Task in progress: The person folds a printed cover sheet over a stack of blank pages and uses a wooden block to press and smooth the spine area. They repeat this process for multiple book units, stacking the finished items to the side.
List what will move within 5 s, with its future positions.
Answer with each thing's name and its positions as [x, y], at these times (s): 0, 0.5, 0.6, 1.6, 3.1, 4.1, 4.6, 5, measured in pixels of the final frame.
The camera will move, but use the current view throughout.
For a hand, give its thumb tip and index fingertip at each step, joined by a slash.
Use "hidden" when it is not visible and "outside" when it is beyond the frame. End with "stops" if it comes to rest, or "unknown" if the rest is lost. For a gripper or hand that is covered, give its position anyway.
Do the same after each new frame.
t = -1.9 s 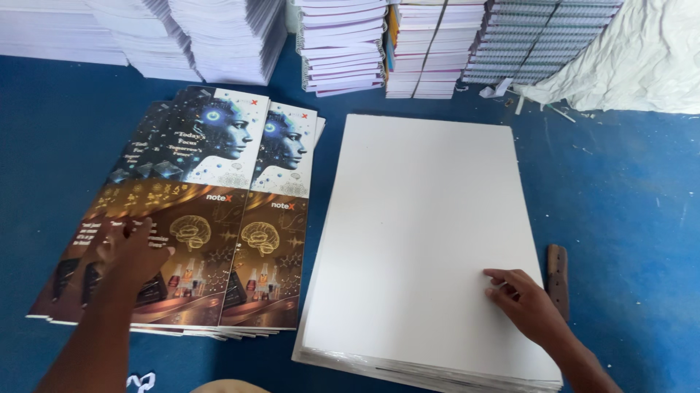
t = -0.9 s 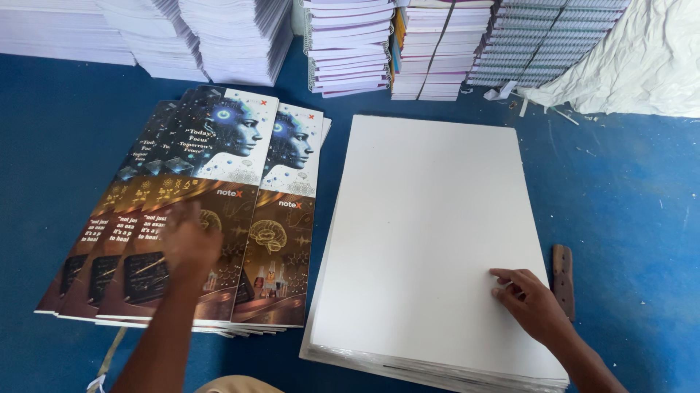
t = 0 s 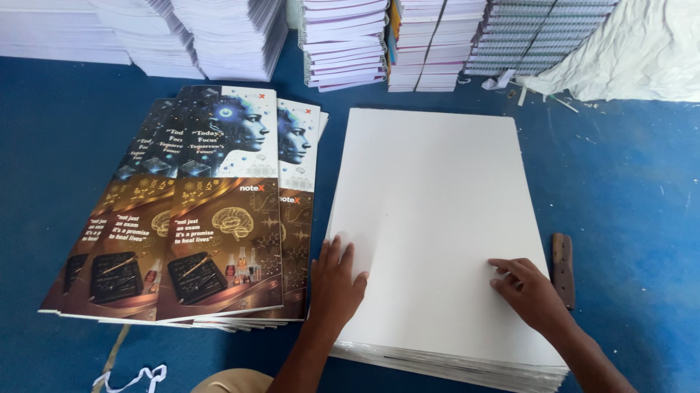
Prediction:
printed cover sheet with blank pages: [437, 227] [437, 227] [437, 227] [445, 226] [440, 228] [466, 227] [474, 226] [487, 226]
left hand: [365, 274]/[348, 245] [367, 274]/[347, 243] [368, 274]/[347, 242] [347, 251]/[339, 232] [338, 246]/[334, 236] [359, 245]/[352, 226] [367, 243]/[359, 225] [374, 251]/[367, 230]
right hand: [493, 281]/[491, 267] [504, 281]/[512, 262] [513, 280]/[528, 263] [546, 271]/[557, 264] [540, 273]/[545, 276] [576, 265]/[584, 259] [590, 265]/[593, 258] [608, 266]/[621, 256]

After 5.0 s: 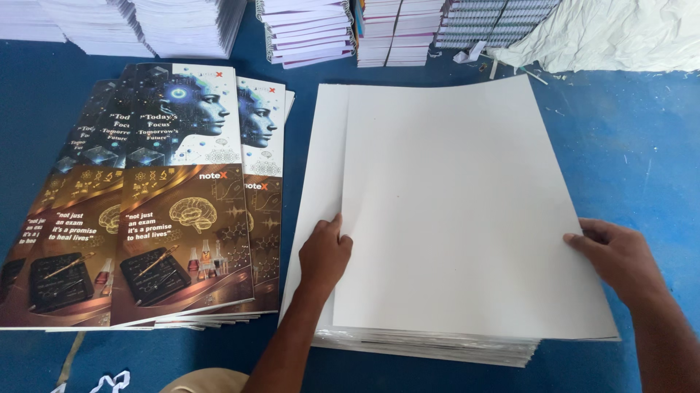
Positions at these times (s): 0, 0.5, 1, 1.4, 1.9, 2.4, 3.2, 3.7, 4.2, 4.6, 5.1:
printed cover sheet with blank pages: [455, 205] [467, 205] [474, 205] [471, 203] [450, 203] [434, 202] [427, 194] [419, 189] [410, 191] [406, 193] [403, 192]
left hand: [343, 238]/[335, 216] [351, 237]/[343, 216] [357, 239]/[347, 218] [359, 240]/[349, 218] [361, 242]/[351, 218] [360, 244]/[353, 219] [355, 241]/[353, 229] [361, 229]/[351, 220] [373, 223]/[352, 223] [371, 227]/[350, 218] [367, 227]/[352, 217]
right hand: [570, 238]/[582, 228] [586, 235]/[600, 222] [595, 231]/[608, 220] [582, 218]/[586, 202] [520, 218]/[535, 194] [464, 215]/[456, 200] [409, 230]/[446, 163] [388, 228]/[422, 167] [375, 232]/[404, 175] [376, 224]/[398, 179] [372, 224]/[394, 180]

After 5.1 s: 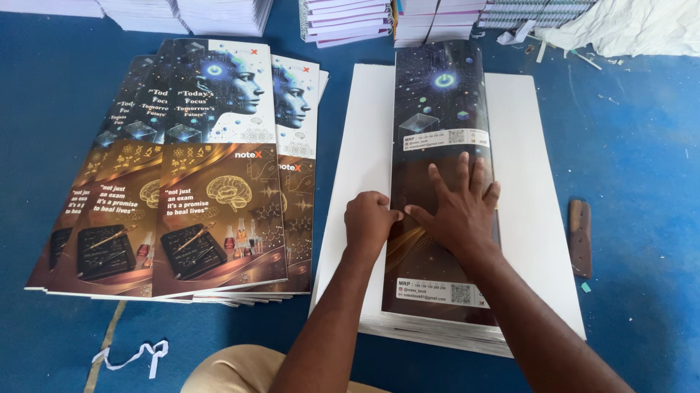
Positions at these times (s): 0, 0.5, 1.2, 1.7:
left hand: [402, 215]/[386, 203] [400, 215]/[391, 185] [398, 211]/[401, 189] [394, 210]/[397, 188]
right hand: [408, 212]/[433, 167] [408, 213]/[433, 168] [436, 193]/[456, 153] [436, 194]/[455, 156]

